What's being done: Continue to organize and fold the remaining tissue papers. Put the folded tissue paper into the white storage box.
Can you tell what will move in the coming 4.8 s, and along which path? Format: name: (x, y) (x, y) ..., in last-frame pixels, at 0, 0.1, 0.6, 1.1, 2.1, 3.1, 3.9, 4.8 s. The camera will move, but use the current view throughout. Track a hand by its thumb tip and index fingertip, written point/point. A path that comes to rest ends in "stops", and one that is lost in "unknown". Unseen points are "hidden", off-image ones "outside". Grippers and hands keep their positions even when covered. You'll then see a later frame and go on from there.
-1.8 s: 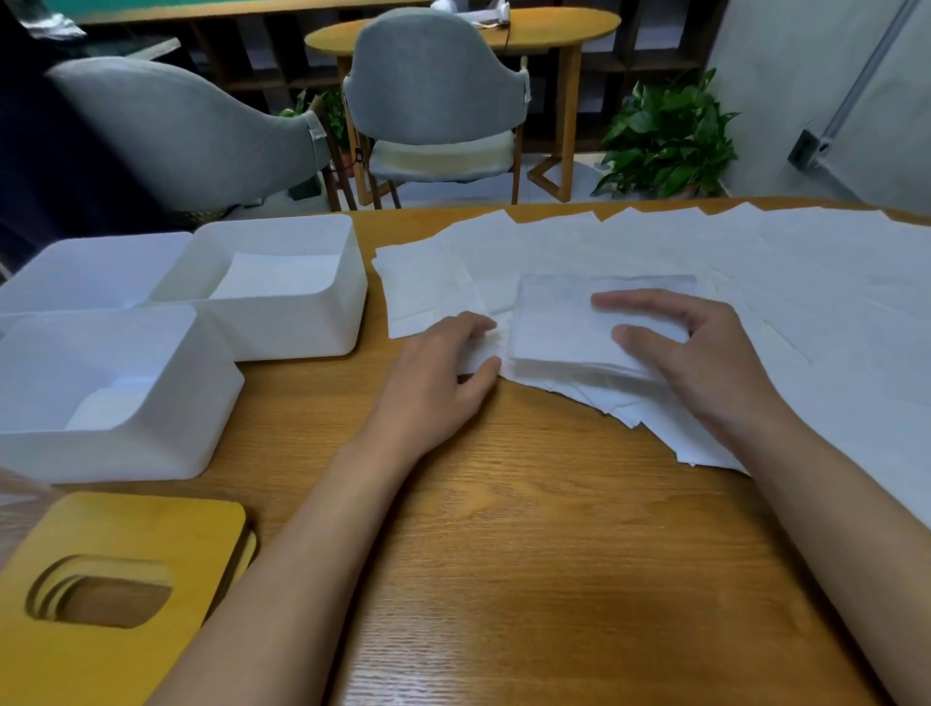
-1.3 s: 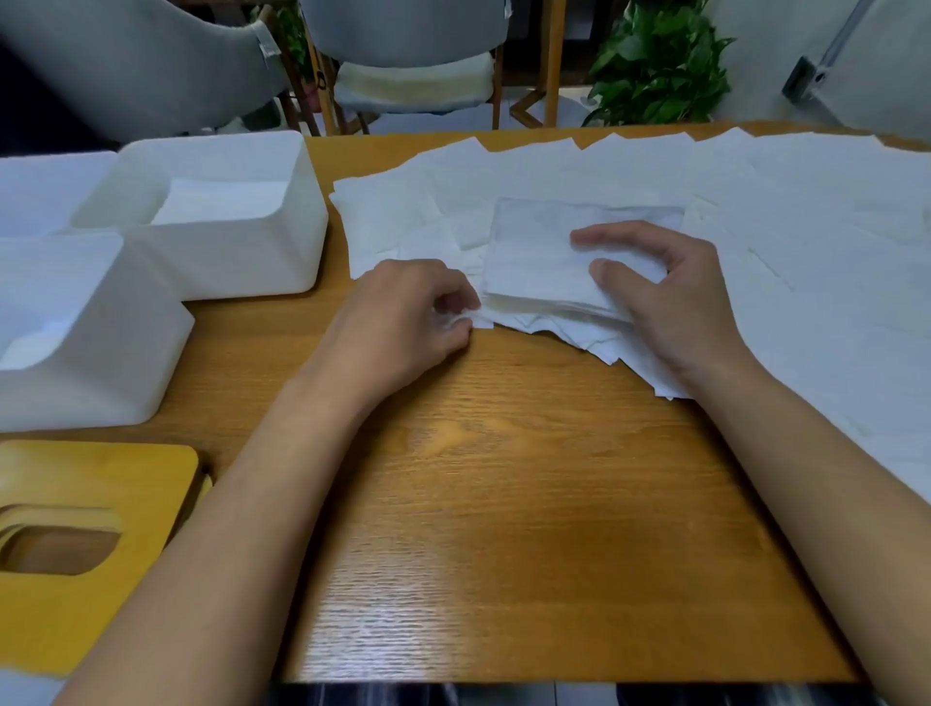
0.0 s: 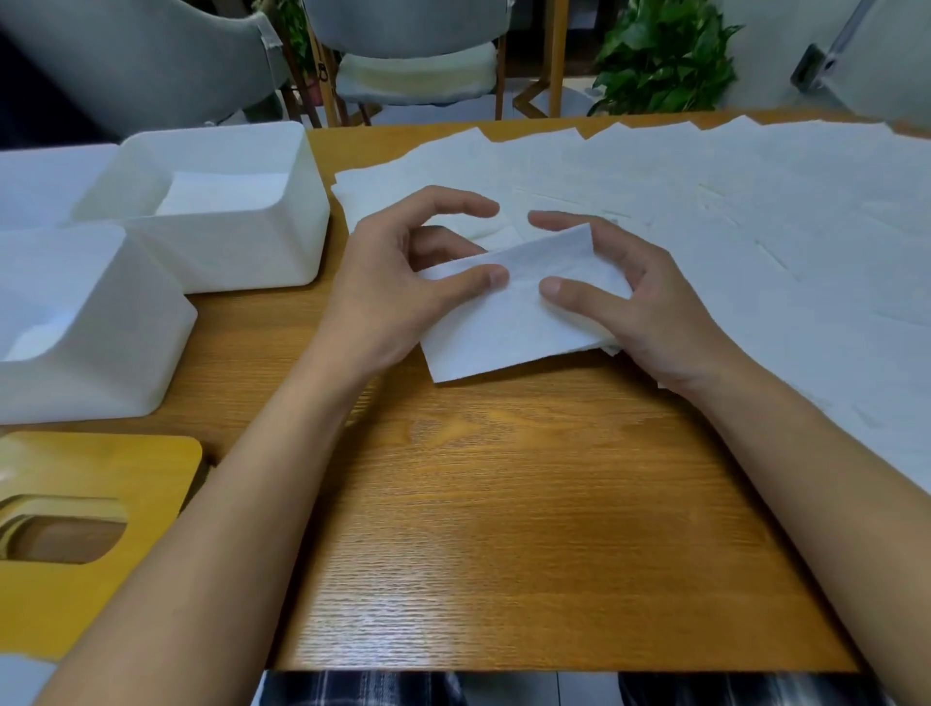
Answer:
stack of white tissues: (524, 303) (522, 306) (526, 294) (525, 282) (181, 156) (223, 197) (216, 191) (216, 191)
left hand: (500, 270)/(484, 214) (506, 273)/(490, 217) (498, 244)/(460, 186) (490, 253)/(464, 195) (138, 164)/(139, 144) (185, 195)/(202, 167) (494, 267)/(495, 208) (510, 269)/(506, 232)
right hand: (544, 283)/(533, 226) (539, 286)/(536, 205) (553, 276)/(575, 172) (551, 266)/(587, 166) (225, 160)/(231, 120) (255, 198)/(266, 164) (555, 275)/(555, 224) (563, 252)/(553, 252)

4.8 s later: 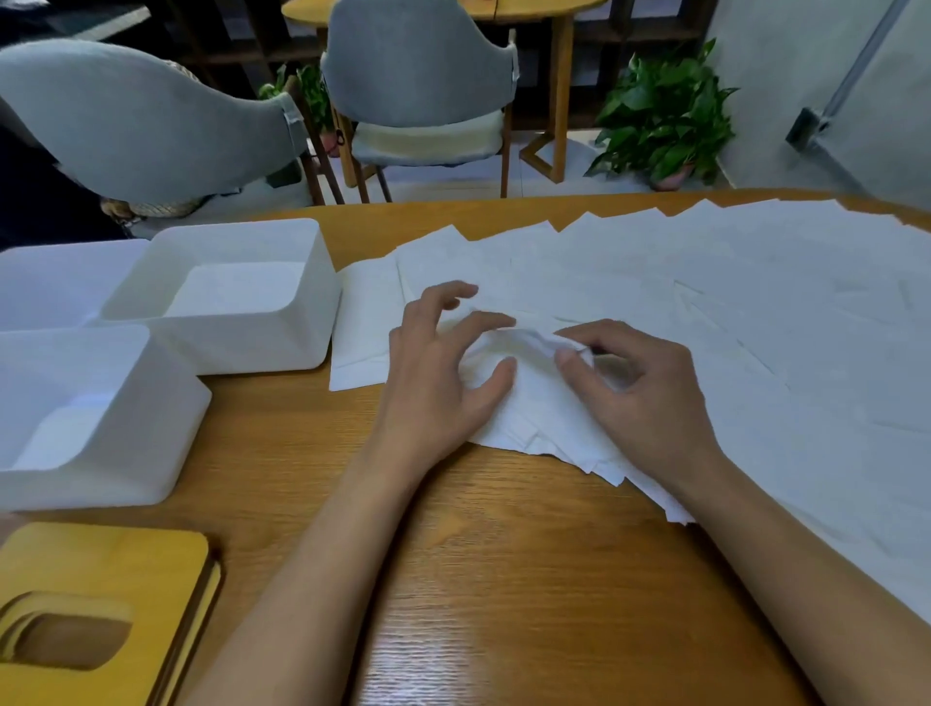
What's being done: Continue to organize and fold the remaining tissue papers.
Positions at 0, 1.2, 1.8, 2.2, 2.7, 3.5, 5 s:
stack of white tissues: (535, 371) (598, 323) (568, 346) (561, 359) (544, 383) (561, 359) (561, 357)
white tissue sheet: hidden (470, 305) (544, 385) (545, 398) hidden hidden hidden
white tissue sheet: hidden hidden hidden hidden (440, 304) (434, 317) (530, 378)
left hand: (511, 363)/(508, 327) (453, 309)/(454, 310) (512, 342)/(510, 318) (533, 367)/(529, 325) (525, 357)/(516, 355) (432, 335)/(398, 304) (515, 347)/(513, 333)
right hand: (562, 352)/(552, 351) (609, 322)/(598, 310) (585, 343)/(568, 351) (575, 353)/(559, 355) (548, 377)/(551, 299) (593, 355)/(565, 341) (581, 355)/(565, 347)

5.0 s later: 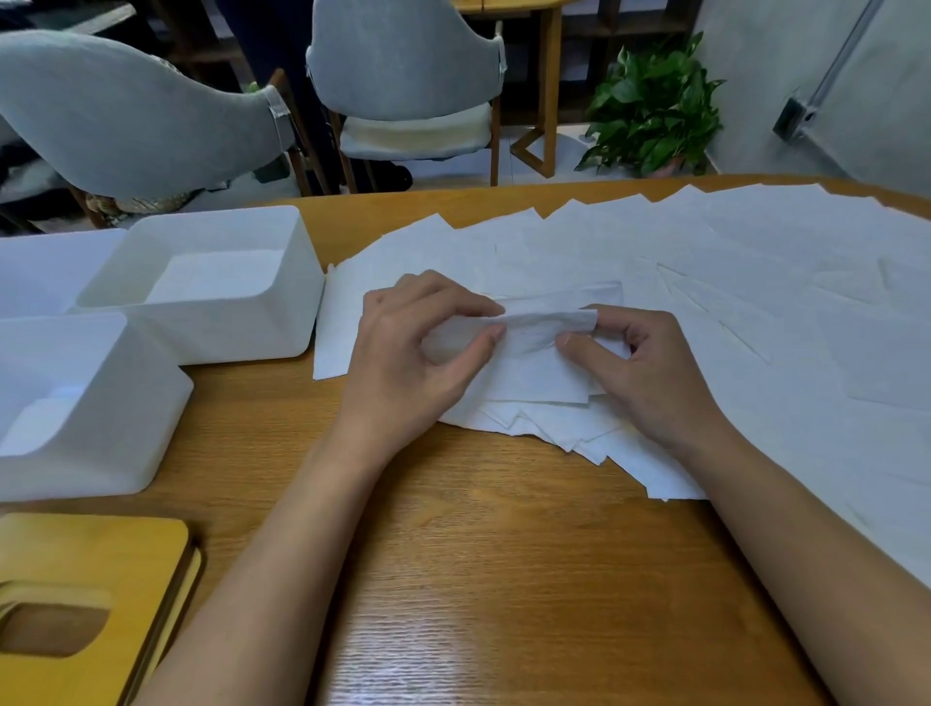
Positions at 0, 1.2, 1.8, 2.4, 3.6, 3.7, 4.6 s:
stack of white tissues: (541, 338) (546, 336) (548, 336) (559, 327) (576, 317) (587, 325) (531, 351)
white tissue sheet: (349, 313) (349, 313) (366, 312) (382, 292) (447, 304) (483, 316) (527, 344)
left hand: (494, 328)/(492, 314) (423, 309)/(413, 282) (378, 327)/(376, 293) (385, 299)/(390, 263) (397, 284)/(399, 257) (434, 295)/(430, 266) (497, 321)/(485, 294)
right hand: (561, 335)/(545, 327) (575, 340)/(546, 324) (578, 338)/(547, 324) (586, 333)/(557, 311) (583, 297)/(563, 294) (602, 298)/(551, 302) (552, 326)/(565, 257)

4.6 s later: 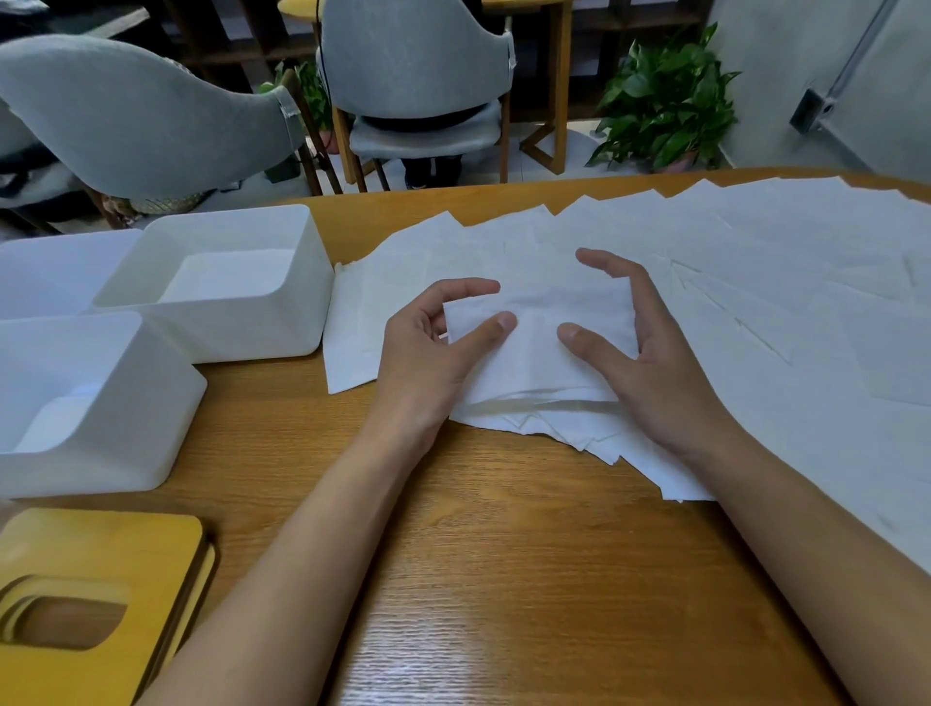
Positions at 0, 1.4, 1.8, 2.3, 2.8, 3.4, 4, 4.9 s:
stack of white tissues: (543, 349) (564, 337) (566, 336) (567, 336) (604, 349) (607, 354) (600, 356) (551, 373)
white tissue sheet: (371, 313) (385, 284) (386, 280) (406, 246) (573, 305) (570, 321) (552, 350) (548, 376)
left hand: (509, 320)/(496, 292) (410, 325)/(395, 287) (391, 298)/(400, 282) (419, 281)/(423, 257) (524, 368)/(564, 343) (461, 346)/(497, 283) (520, 333)/(511, 326) (523, 340)/(525, 320)
right hand: (564, 324)/(578, 253) (593, 332)/(565, 311) (594, 331)/(566, 312) (586, 327)/(564, 311) (632, 258)/(582, 314) (598, 307)/(591, 302) (582, 328)/(586, 337) (564, 345)/(576, 240)

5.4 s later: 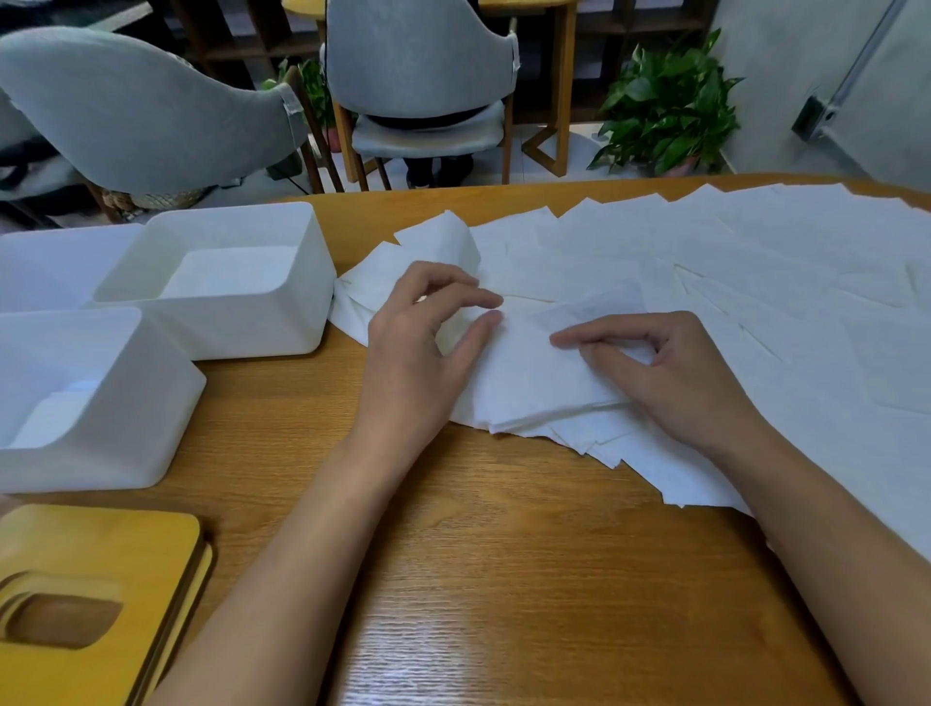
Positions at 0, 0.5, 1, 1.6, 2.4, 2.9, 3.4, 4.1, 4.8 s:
stack of white tissues: (559, 361) (591, 363) (567, 364) (555, 348) (561, 349) (561, 342) (593, 317) stops
white tissue sheet: (445, 262) (574, 313) (560, 337) (556, 344) hidden hidden hidden hidden hidden
white tissue sheet: hidden hidden hidden hidden hidden hidden (454, 301) (444, 304) (415, 283)
left hand: (481, 314)/(487, 299) (517, 343)/(548, 309) (514, 372)/(532, 282) (502, 312)/(488, 284) (501, 320)/(498, 301) (520, 330)/(503, 281) (468, 343)/(462, 289) (448, 311)/(447, 299) (348, 251)/(347, 245)
right hand: (587, 345)/(557, 341) (654, 251)/(587, 302) (601, 309)/(591, 303) (598, 312)/(587, 293) (590, 319)/(609, 237) (582, 336)/(567, 301) (624, 318)/(601, 291) stops

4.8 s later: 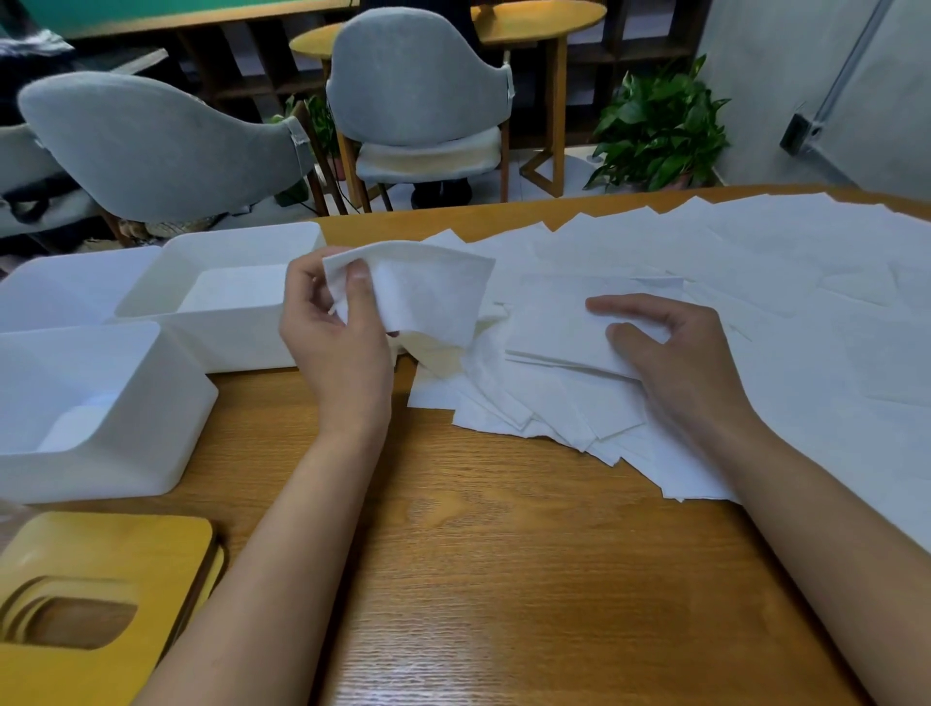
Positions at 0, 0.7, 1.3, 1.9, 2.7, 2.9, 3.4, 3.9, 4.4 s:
stack of white tissues: (594, 323) (559, 335) (558, 330) (612, 300) (608, 303) (606, 303) (602, 305) (563, 333) (564, 325)
white tissue sheet: (416, 291) (553, 332) hidden hidden hidden hidden hidden hidden hidden
white tissue sheet: hidden hidden hidden (521, 382) (516, 376) (516, 380) (540, 432) (546, 329) hidden
left hand: (353, 262)/(352, 257) (497, 314)/(486, 303) (505, 318)/(481, 276) (556, 379)/(520, 334) (537, 339)/(512, 310) (511, 354)/(512, 310) (508, 375)/(533, 371) (501, 320)/(502, 295) (513, 313)/(486, 266)
right hand: (615, 326)/(590, 299) (584, 321)/(575, 311) (592, 334)/(571, 305) (637, 311)/(615, 280) (633, 315)/(611, 286) (631, 315)/(609, 286) (625, 316)/(601, 289) (595, 305)/(565, 329) (586, 319)/(632, 226)

